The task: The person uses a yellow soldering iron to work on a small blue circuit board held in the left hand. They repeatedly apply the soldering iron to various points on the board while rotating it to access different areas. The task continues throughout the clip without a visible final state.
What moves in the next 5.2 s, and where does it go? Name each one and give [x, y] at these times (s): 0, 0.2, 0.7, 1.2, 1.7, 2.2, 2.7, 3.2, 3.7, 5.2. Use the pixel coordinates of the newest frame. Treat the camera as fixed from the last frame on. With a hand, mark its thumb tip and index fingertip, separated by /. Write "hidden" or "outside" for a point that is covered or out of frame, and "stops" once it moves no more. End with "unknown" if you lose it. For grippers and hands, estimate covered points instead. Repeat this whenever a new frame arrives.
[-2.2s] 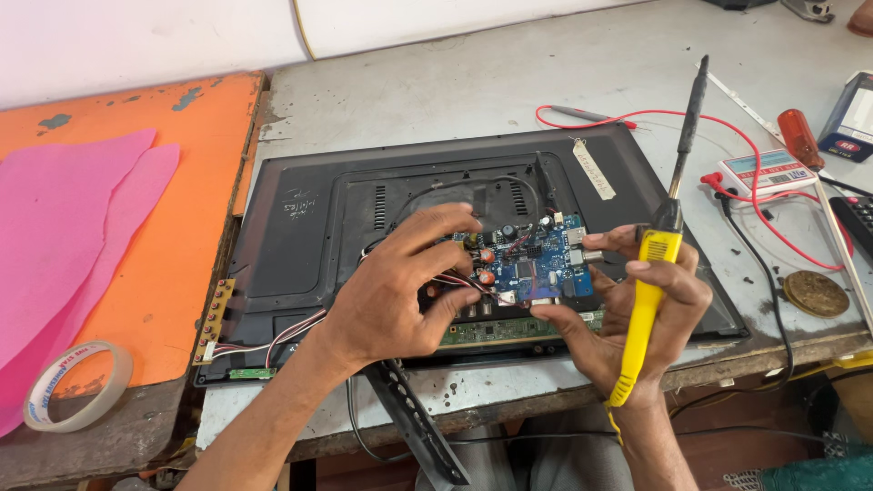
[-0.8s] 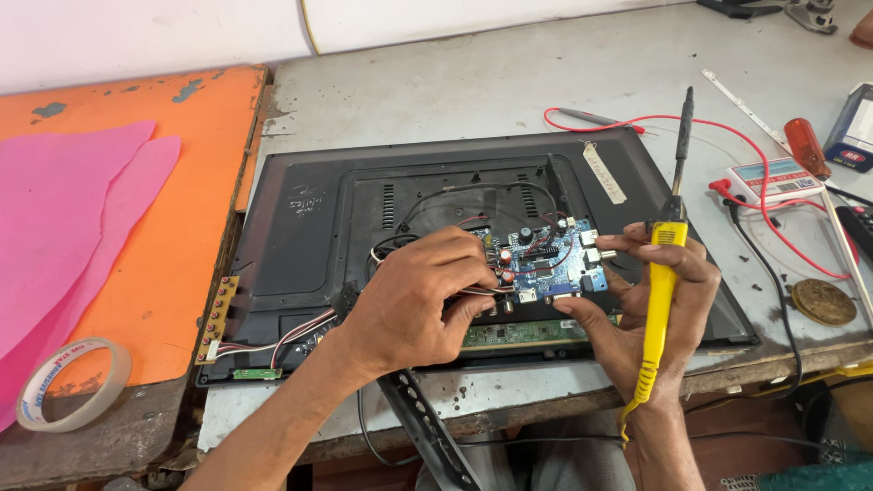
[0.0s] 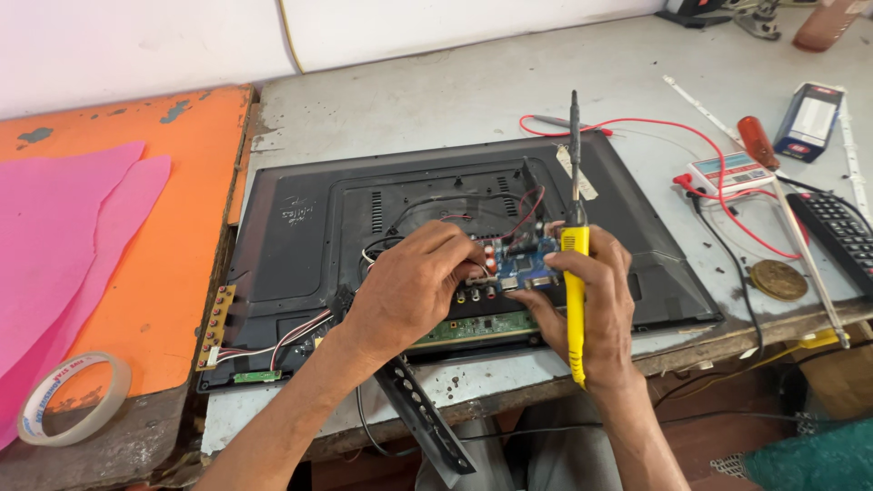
yellow soldering iron: [576, 241] [577, 256] [545, 268] [543, 268] [552, 268] [554, 263] [566, 263] [580, 264] [592, 256] [604, 243]
blue circuit board: [496, 266] [503, 269] [508, 264] [508, 272] [510, 277] [502, 280] [477, 277] [482, 274] [483, 272] [500, 264]
red, white and black wire bundle with white connector: [303, 327] [308, 330] [466, 270] [313, 335] [312, 344] [310, 342] [414, 197] [451, 236] [455, 250] [283, 316]
left hand: [478, 271]/[473, 263] [481, 275]/[482, 261] [489, 285]/[478, 270] [493, 283]/[478, 274] [498, 279]/[483, 277] [470, 256]/[460, 257] [415, 206]/[430, 185] [433, 240]/[449, 238] [445, 240]/[461, 254] [478, 302]/[483, 259]
right hand: [511, 287]/[558, 252] [517, 289]/[552, 273] [517, 298]/[530, 288] [523, 300]/[531, 291] [525, 292]/[544, 285] [522, 299]/[540, 281] [518, 293]/[551, 282] [516, 288]/[557, 286] [516, 285]/[568, 276] [520, 282]/[582, 265]

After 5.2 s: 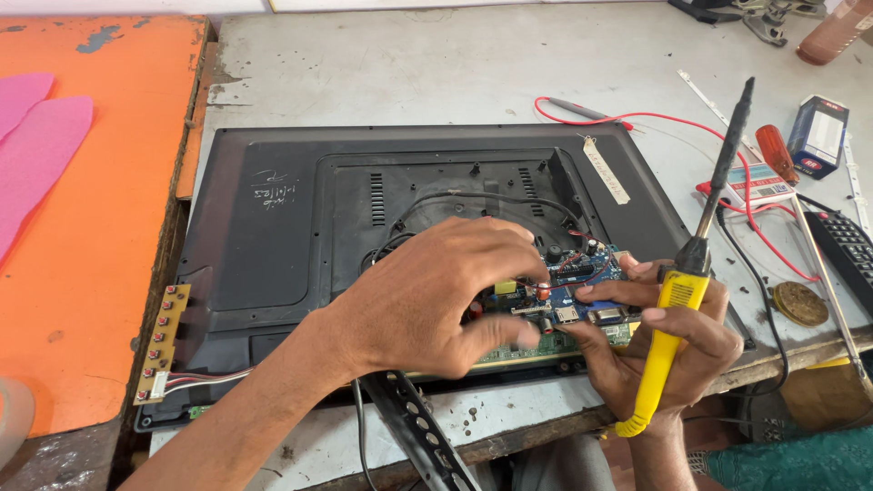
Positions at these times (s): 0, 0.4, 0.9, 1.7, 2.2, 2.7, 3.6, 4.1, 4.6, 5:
yellow soldering iron: [686, 284] [688, 283] [689, 287] [696, 290] [746, 334] [661, 418] [638, 370] [635, 367] [631, 359] [630, 356]
blue circuit board: [543, 292] [534, 291] [557, 288] [560, 284] [567, 272] [541, 221] stops
left hand: [530, 345]/[536, 290] [484, 280]/[521, 271] [503, 354]/[541, 285] [509, 321]/[538, 285] [518, 304]/[544, 267] [507, 234]/[518, 202] [511, 235]/[521, 208] [509, 259]/[522, 211] [511, 251]/[520, 213] [512, 248]/[517, 210]
right hand: [565, 313]/[658, 307] [564, 311]/[662, 306] [564, 312]/[658, 310] [564, 314]/[665, 313] [639, 351]/[718, 343] [686, 451]/[678, 395] [656, 393]/[648, 342] [658, 395]/[649, 341] [654, 388]/[647, 336] [657, 381]/[646, 336]

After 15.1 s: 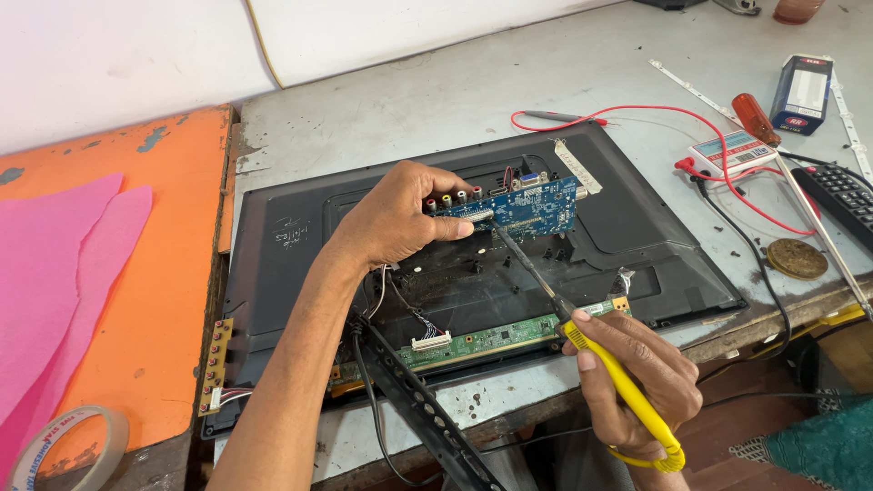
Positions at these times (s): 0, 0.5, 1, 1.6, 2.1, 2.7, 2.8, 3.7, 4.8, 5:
yellow soldering iron: [574, 333] [574, 334] [573, 332] [595, 335] [648, 214] [623, 242] stops
blue circuit board: [498, 210] [499, 211] [498, 211] [498, 212] [504, 238] [511, 269] stops
left hand: [471, 234]/[478, 208] [470, 234]/[476, 211] [470, 235]/[476, 213] [470, 237]/[475, 210] [480, 278]/[492, 235] [492, 274]/[494, 264] [494, 276]/[493, 265] [493, 272]/[494, 268] [481, 266]/[490, 255] [476, 268]/[488, 258]
right hand: [588, 343]/[584, 310] [590, 346]/[584, 311] [590, 344]/[582, 310] [609, 343]/[602, 309] [561, 254]/[624, 209] [566, 281]/[604, 244] [567, 282]/[605, 243] [562, 282]/[602, 244] [565, 277]/[603, 245] [563, 275]/[603, 244]

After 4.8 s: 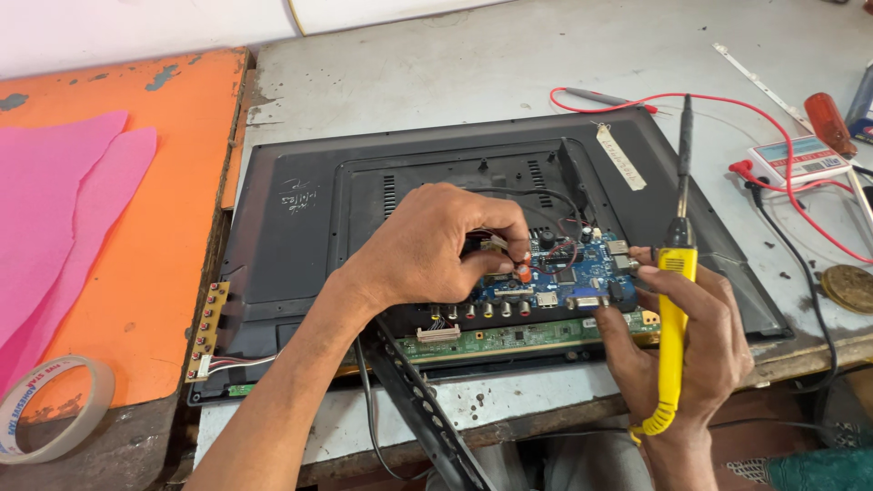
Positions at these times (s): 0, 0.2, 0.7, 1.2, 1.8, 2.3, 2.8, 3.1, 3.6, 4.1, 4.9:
yellow soldering iron: [678, 263] [676, 261] [676, 262] [681, 266] [683, 270] [683, 276] [733, 310] [682, 364] [629, 361] [616, 350] [615, 349]
blue circuit board: [537, 277] [535, 276] [531, 278] [535, 276] [540, 277] [535, 276] [546, 251] [531, 197] [536, 206] stops
left hand: [509, 269]/[522, 260] [502, 271]/[517, 261] [504, 276]/[509, 265] [511, 284]/[518, 277] [501, 301]/[516, 270] [511, 279]/[503, 277] [523, 282]/[518, 240] [511, 222]/[495, 191] [499, 213]/[511, 199] [504, 230]/[510, 200] [505, 231]/[507, 195]
right hand: [599, 293]/[655, 267] [597, 290]/[655, 266] [593, 299]/[656, 269] [592, 297]/[661, 267] [592, 301]/[663, 272] [590, 302]/[662, 275] [639, 323]/[708, 304] [699, 398]/[703, 350] [651, 380]/[647, 352] [634, 375]/[636, 325] [634, 373]/[634, 322]

